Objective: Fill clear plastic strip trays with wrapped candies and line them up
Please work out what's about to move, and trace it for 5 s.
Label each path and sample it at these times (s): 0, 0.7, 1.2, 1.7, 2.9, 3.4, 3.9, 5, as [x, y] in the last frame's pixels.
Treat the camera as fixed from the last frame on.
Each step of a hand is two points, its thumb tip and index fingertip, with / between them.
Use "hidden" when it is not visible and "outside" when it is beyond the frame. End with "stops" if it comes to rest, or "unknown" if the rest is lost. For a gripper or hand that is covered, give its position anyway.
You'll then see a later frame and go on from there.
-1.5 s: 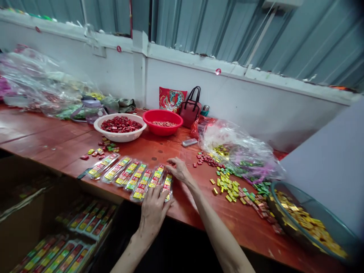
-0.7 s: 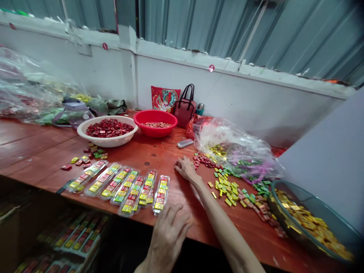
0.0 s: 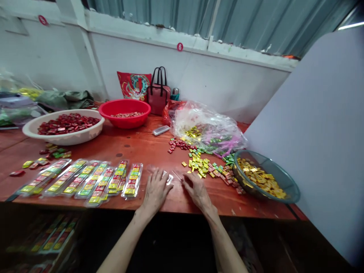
clear plastic strip tray: [179, 178] [194, 186] [186, 197] [184, 197] [191, 192] [193, 190] [193, 190] [183, 191]
yellow wrapped candy: hidden hidden [191, 173] [189, 173] [185, 193] stops
pink wrapped candy: hidden hidden hidden hidden hidden hidden [214, 168] [192, 191]
left hand: [170, 182]/[170, 174] [182, 180]/[183, 168] [174, 189]/[176, 180] [175, 200]/[178, 193] [180, 199]/[178, 193] stops
right hand: [185, 180]/[182, 177] [202, 194]/[199, 190] [197, 181]/[195, 179] [193, 176]/[191, 175] [224, 184]/[222, 182] [219, 175]/[217, 173] [211, 169]/[211, 168] [195, 198]/[189, 193]

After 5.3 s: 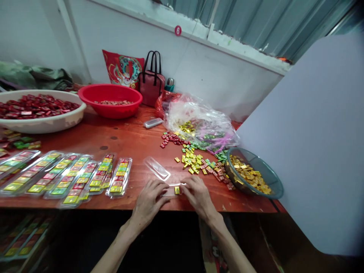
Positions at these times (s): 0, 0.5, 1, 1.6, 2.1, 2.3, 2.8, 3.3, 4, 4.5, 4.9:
yellow wrapped candy: hidden hidden [177, 160] [177, 160] [176, 158] [184, 169] [195, 188] [199, 183] [195, 185] [191, 186] [191, 186]
right hand: [182, 184]/[179, 183] [161, 147]/[160, 146] [188, 185]/[185, 185] [187, 180]/[182, 179] [176, 160]/[173, 157] [184, 172]/[180, 166] [194, 191]/[192, 178] [199, 185]/[195, 176] [188, 189]/[183, 178] [189, 157]/[187, 155] [182, 149]/[180, 147]

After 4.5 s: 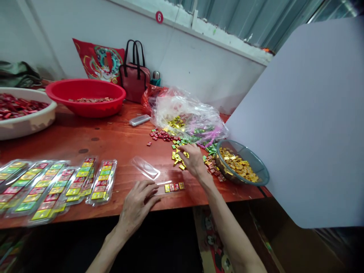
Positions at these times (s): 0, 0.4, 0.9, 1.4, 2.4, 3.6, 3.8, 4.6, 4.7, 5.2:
green wrapped candy: hidden hidden [172, 144] [179, 162] [181, 188] [176, 185] stops
pink wrapped candy: hidden hidden hidden hidden hidden hidden [211, 170] [182, 185] stops
right hand: [178, 153]/[176, 151] [172, 146]/[170, 144] [172, 144]/[170, 142] [180, 161]/[180, 158] [183, 186]/[179, 185] [208, 176]/[203, 172] [213, 172]/[212, 168] [182, 182]/[181, 186] [181, 182]/[179, 185] [182, 182]/[178, 184]

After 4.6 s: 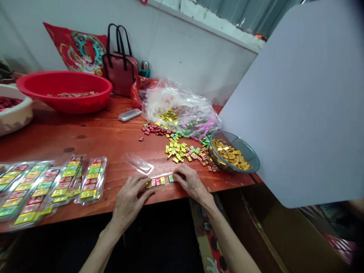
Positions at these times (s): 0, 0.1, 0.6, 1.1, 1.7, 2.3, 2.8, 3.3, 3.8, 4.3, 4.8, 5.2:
clear plastic strip tray: [161, 181] [160, 181] [161, 181] [162, 181] [162, 181] [161, 181] [162, 180] [160, 181] [132, 182] [110, 182] [106, 180] [106, 180]
yellow wrapped candy: [148, 185] [148, 185] [148, 185] [148, 185] [148, 185] [145, 186] [145, 186] [131, 193] [117, 201] [109, 194] [105, 193] [105, 193]
pink wrapped candy: [153, 183] [153, 183] [153, 183] [153, 183] [153, 183] [147, 184] [143, 187] hidden hidden hidden hidden hidden
red wrapped candy: [158, 182] [158, 182] [158, 182] [158, 182] [158, 182] [151, 182] [148, 186] hidden hidden hidden hidden hidden
yellow wrapped candy: [163, 180] [163, 180] [163, 180] [163, 180] [163, 180] [156, 181] [153, 184] hidden hidden hidden hidden hidden
red wrapped candy: [141, 139] [141, 139] [141, 139] [137, 141] [175, 165] [173, 177] hidden hidden hidden hidden hidden hidden
left hand: [154, 190]/[152, 181] [154, 190]/[152, 181] [153, 189]/[152, 181] [153, 189]/[152, 181] [153, 189]/[152, 182] [153, 189]/[152, 181] [153, 189]/[153, 182] [152, 192]/[150, 188] [122, 209]/[127, 202] [104, 211]/[110, 205] [97, 211]/[101, 203] [106, 221]/[107, 210]
right hand: [175, 175]/[174, 178] [174, 175]/[173, 178] [175, 174]/[172, 177] [137, 139]/[141, 136] [174, 162]/[172, 161] [176, 175]/[174, 176] [173, 174]/[172, 173] [173, 177]/[171, 173] [140, 162]/[135, 164] [101, 163]/[94, 165] [109, 157]/[105, 157] [144, 171]/[142, 170]

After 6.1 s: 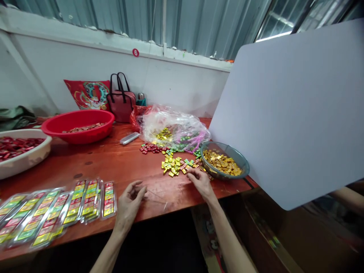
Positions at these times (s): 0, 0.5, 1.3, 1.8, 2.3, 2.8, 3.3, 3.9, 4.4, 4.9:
clear plastic strip tray: [154, 203] [155, 202] [157, 196] [158, 193] [154, 193] [156, 193] stops
yellow wrapped candy: hidden [175, 155] [184, 166] [180, 178] [165, 192] stops
pink wrapped candy: hidden hidden hidden hidden hidden hidden hidden [184, 176] [178, 181] [173, 188]
left hand: [146, 188]/[143, 183] [151, 201]/[151, 191] [150, 199]/[152, 193] stops
right hand: [188, 174]/[186, 174] [177, 157]/[178, 158] [185, 164]/[185, 163] [181, 177]/[179, 176] [168, 190]/[165, 191] [173, 190]/[170, 190] [190, 175]/[185, 174] [183, 176]/[183, 175] [179, 178]/[179, 179] [175, 183]/[173, 183]

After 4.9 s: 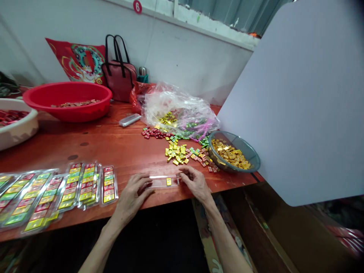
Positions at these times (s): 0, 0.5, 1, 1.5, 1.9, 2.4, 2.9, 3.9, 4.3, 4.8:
pink wrapped candy: [178, 177] [174, 178] [172, 180] stops
red wrapped candy: hidden hidden hidden hidden hidden hidden hidden [171, 134] [167, 136] [163, 134]
right hand: [181, 174]/[179, 172] [177, 176]/[176, 177] [175, 178]/[173, 178] [174, 178]/[172, 181] [179, 175]/[175, 173] [179, 176]/[174, 172] [178, 177]/[174, 174] [171, 137]/[171, 137] [166, 138]/[165, 139] [162, 138]/[161, 137]

